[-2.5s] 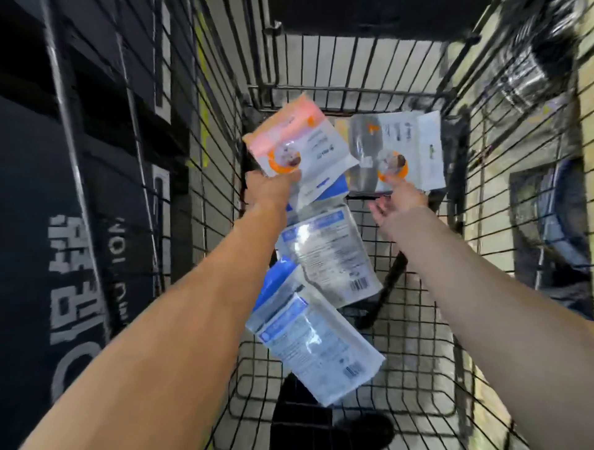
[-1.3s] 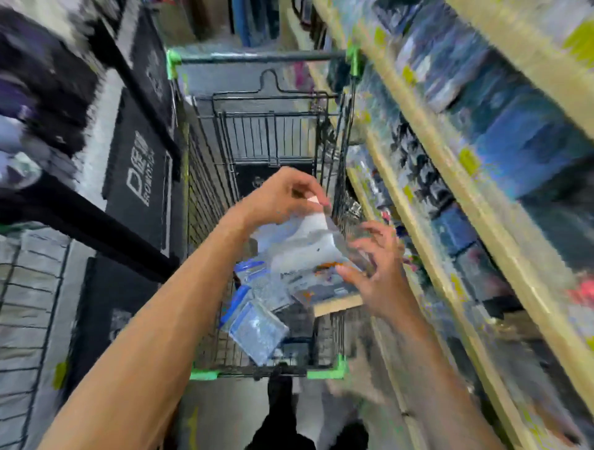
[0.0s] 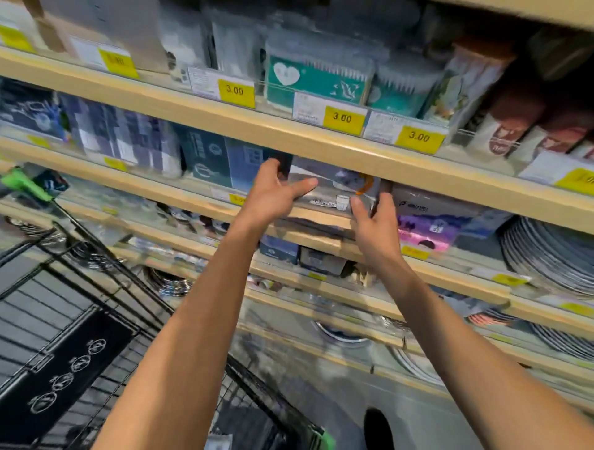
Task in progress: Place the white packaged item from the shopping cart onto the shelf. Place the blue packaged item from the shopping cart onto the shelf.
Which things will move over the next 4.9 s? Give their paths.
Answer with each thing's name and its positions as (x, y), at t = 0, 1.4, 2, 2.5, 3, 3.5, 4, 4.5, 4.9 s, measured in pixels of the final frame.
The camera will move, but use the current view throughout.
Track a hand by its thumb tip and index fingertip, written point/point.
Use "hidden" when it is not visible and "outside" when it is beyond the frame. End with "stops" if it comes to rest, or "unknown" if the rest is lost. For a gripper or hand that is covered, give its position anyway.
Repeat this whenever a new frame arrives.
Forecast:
blue-topped pack of garbage bags: hidden outside outside (232, 431) (244, 398) (260, 404) (259, 420) (257, 424) (303, 394)
left hand: (314, 178)/(289, 170) outside outside (193, 430)/(196, 429) outside (193, 445)/outside outside outside outside/(221, 449)
right hand: (354, 195)/(361, 198) outside outside outside/(238, 439) (245, 431)/(246, 414) (259, 440)/(261, 424) (254, 442)/(259, 431) outside/(266, 435) (323, 440)/(322, 428)

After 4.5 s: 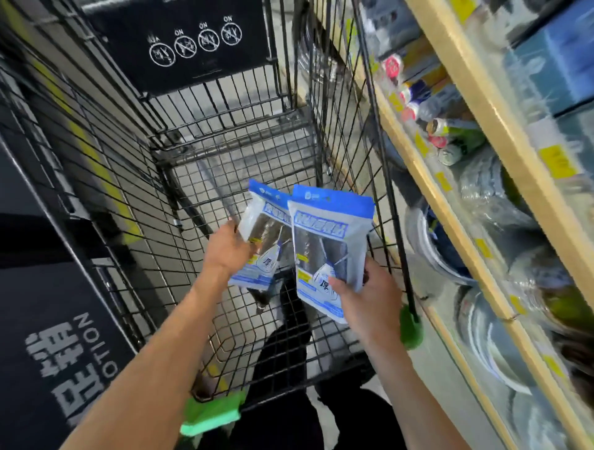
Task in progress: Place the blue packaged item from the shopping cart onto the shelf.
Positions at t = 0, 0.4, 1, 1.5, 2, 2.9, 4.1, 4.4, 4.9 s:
blue-topped pack of garbage bags: (329, 252) (487, 317) outside hidden outside outside outside outside hidden
blue-topped pack of garbage bags: (267, 237) (422, 328) hidden hidden hidden hidden hidden hidden hidden
left hand: (258, 243)/(246, 233) (344, 282)/(325, 252) unknown
right hand: (327, 279)/(341, 272) (465, 366)/(481, 355) outside unknown

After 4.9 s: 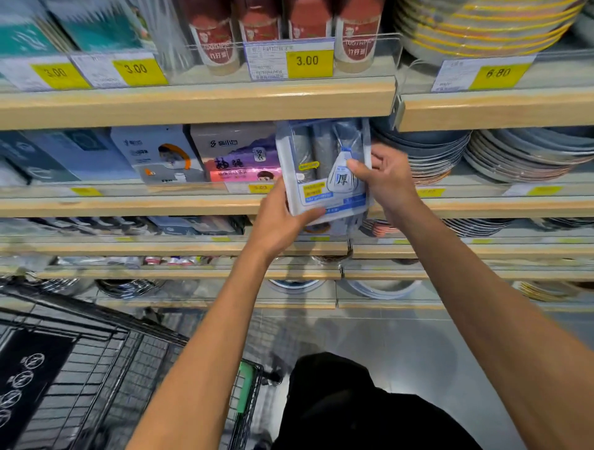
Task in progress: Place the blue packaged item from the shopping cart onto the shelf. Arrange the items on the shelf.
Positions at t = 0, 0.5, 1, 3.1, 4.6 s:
blue-topped pack of garbage bags: (327, 167) (326, 147) (330, 149) hidden hidden
black wire shopping cart with green corners: (88, 371) (88, 371) (88, 371) (14, 441) outside
left hand: (326, 211)/(309, 182) (315, 156)/(290, 166) (309, 163)/(293, 168) outside outside
right hand: (346, 163)/(345, 151) (342, 167)/(359, 155) (350, 175)/(367, 157) (174, 360)/(162, 350) outside

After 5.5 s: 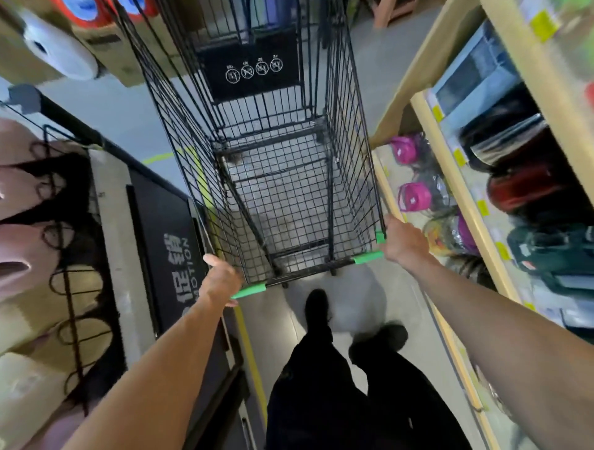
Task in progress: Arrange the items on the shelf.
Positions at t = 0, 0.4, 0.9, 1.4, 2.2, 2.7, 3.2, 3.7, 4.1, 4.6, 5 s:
black wire shopping cart with green corners: (269, 153) outside stops
left hand: (248, 271)/(218, 268) (337, 222)/(332, 211) outside outside outside outside outside outside outside outside outside
right hand: (385, 245)/(387, 229) (463, 244)/(467, 243) outside outside outside outside outside outside outside outside outside

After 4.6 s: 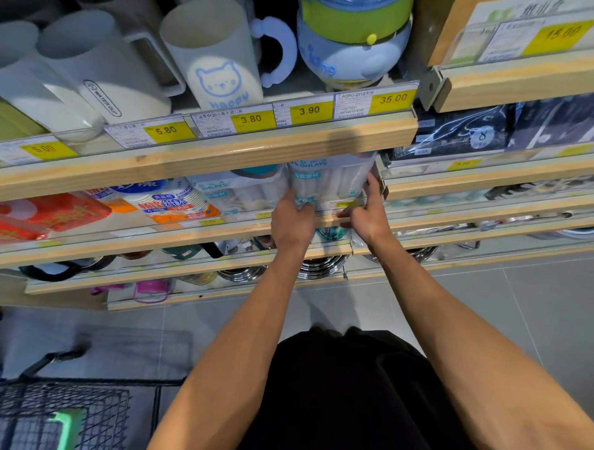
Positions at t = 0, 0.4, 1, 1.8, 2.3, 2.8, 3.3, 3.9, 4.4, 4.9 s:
clear pack of plastic cups with teal label: (331, 181) (334, 169) stops
dark purple and white multipack: (552, 123) (552, 123) (552, 123) (588, 113) outside outside outside stops
left hand: (310, 205)/(301, 185) (328, 203)/(332, 195) (571, 166)/(574, 162) (578, 111)/(593, 123) (586, 114)/(578, 114) (561, 125)/(574, 115) outside outside outside outside
right hand: (349, 215)/(362, 175) (378, 191)/(380, 184) outside outside outside outside outside outside outside outside

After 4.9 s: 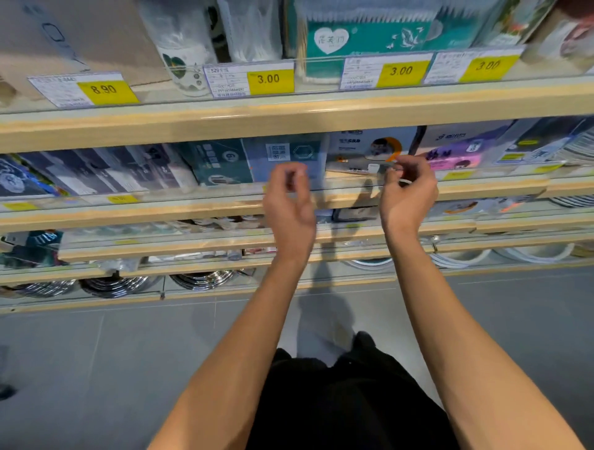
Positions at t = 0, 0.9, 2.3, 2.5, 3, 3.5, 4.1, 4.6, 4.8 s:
white and grey packet with orange ring: (368, 152) (372, 154) (381, 149) stops
blue-topped pack of garbage bags: (536, 142) (536, 142) (536, 142) (536, 142) (536, 142) (536, 142) (536, 142) (524, 140) (515, 139)
teal and blue box of garbage bags: (255, 161) (255, 161) (258, 181) (253, 162) (263, 158) stops
pink and purple packet: (459, 147) (459, 147) (459, 147) (459, 147) (459, 147) (459, 147) (456, 145) (447, 144) (447, 144)
left hand: (299, 171)/(303, 168) (360, 174)/(357, 158) (181, 187)/(190, 181) (165, 160)/(170, 162) (204, 158)/(200, 159) (386, 173)/(385, 171) (444, 164)/(417, 149) (520, 161)/(496, 142) (534, 164)/(504, 145)
right hand: (397, 173)/(396, 161) (407, 174)/(401, 165) (302, 198)/(319, 171) (301, 152)/(328, 157) (325, 167)/(322, 142) (478, 172)/(483, 162) (486, 173)/(495, 149) (568, 157)/(580, 147) (566, 141)/(571, 143)

